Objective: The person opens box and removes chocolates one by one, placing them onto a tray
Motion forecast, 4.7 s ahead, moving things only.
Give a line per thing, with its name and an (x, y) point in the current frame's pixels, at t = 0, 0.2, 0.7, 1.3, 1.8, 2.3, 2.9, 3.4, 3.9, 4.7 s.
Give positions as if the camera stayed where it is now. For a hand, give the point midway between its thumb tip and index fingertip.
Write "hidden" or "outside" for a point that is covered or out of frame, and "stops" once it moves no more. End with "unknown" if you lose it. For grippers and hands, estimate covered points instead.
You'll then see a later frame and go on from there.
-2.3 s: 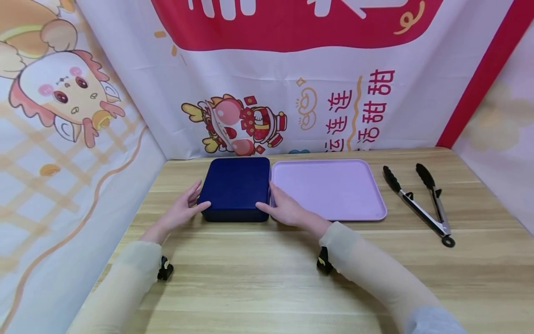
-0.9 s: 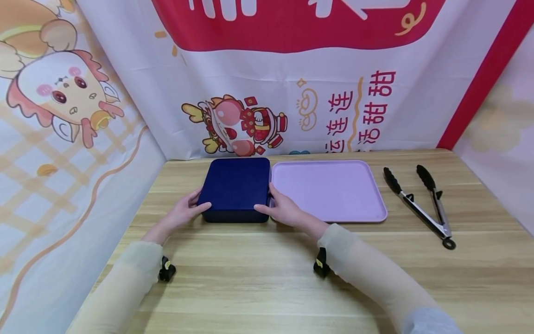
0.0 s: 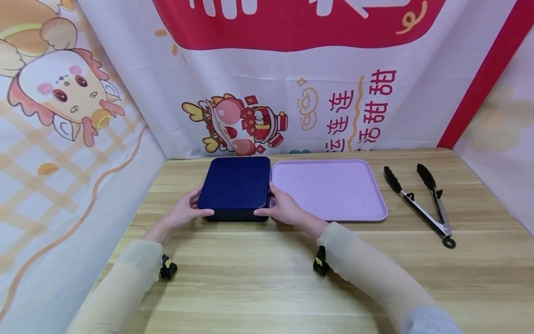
left hand: (204, 197) (205, 196) (205, 196) (205, 197) (204, 198) (204, 197) (203, 197) (201, 197) (199, 187) (195, 184)
right hand: (257, 195) (257, 193) (258, 194) (257, 190) (259, 185) (258, 182) (258, 180) stops

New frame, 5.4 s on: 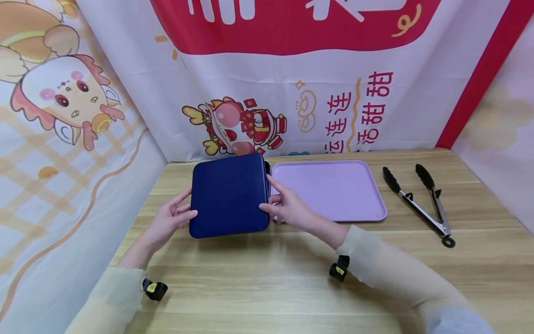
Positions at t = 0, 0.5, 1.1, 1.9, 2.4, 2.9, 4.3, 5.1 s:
navy blue box lid: (229, 195) (229, 211) (229, 233) (228, 257) stops
left hand: (192, 200) (189, 212) (189, 227) (190, 249) (192, 249) (193, 248) (190, 232) (195, 195)
right hand: (259, 188) (259, 196) (262, 218) (261, 243) (260, 242) (262, 243) (276, 232) (323, 209)

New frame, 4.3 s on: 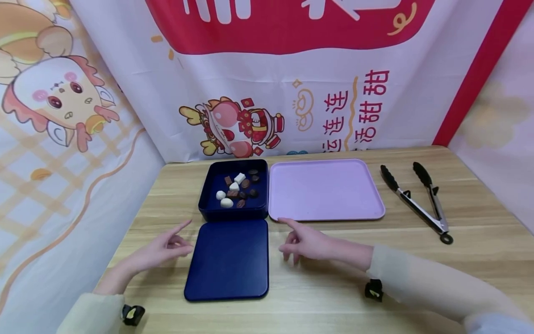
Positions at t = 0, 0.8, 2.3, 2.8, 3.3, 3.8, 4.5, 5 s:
left hand: (188, 233) (193, 195) unknown
right hand: (274, 231) (321, 208) (400, 185) (423, 186) (432, 192) (422, 196) stops

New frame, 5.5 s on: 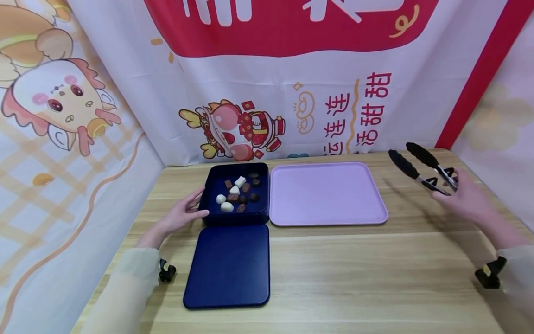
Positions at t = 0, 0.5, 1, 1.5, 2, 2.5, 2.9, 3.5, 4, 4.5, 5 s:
black-tipped metal tongs: (426, 183) (404, 185) (372, 185) (347, 175) (322, 171) (299, 161) (285, 163) (256, 188) (253, 193) stops
right hand: (434, 186) (411, 184) (382, 180) (353, 166) (323, 158) (302, 148) (286, 150) (262, 173) (254, 182) (252, 184) (251, 188)

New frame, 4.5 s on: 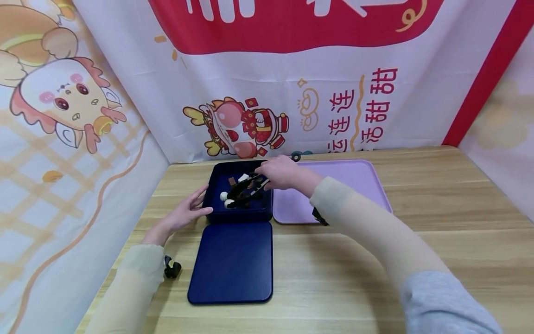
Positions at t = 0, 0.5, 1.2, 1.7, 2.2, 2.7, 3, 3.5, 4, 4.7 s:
black-tipped metal tongs: (255, 192) (256, 192) (256, 187) (268, 178) (290, 167) (312, 164) (321, 165) (321, 171) (321, 172) (323, 166)
oval white chocolate: (229, 203) (230, 204) (229, 196) (241, 184) (259, 172) (282, 167) (291, 167) (293, 174) stops
right hand: (256, 182) (254, 186) (258, 179) (272, 168) (294, 158) (316, 156) (324, 158) (324, 164) (323, 166) (328, 158)

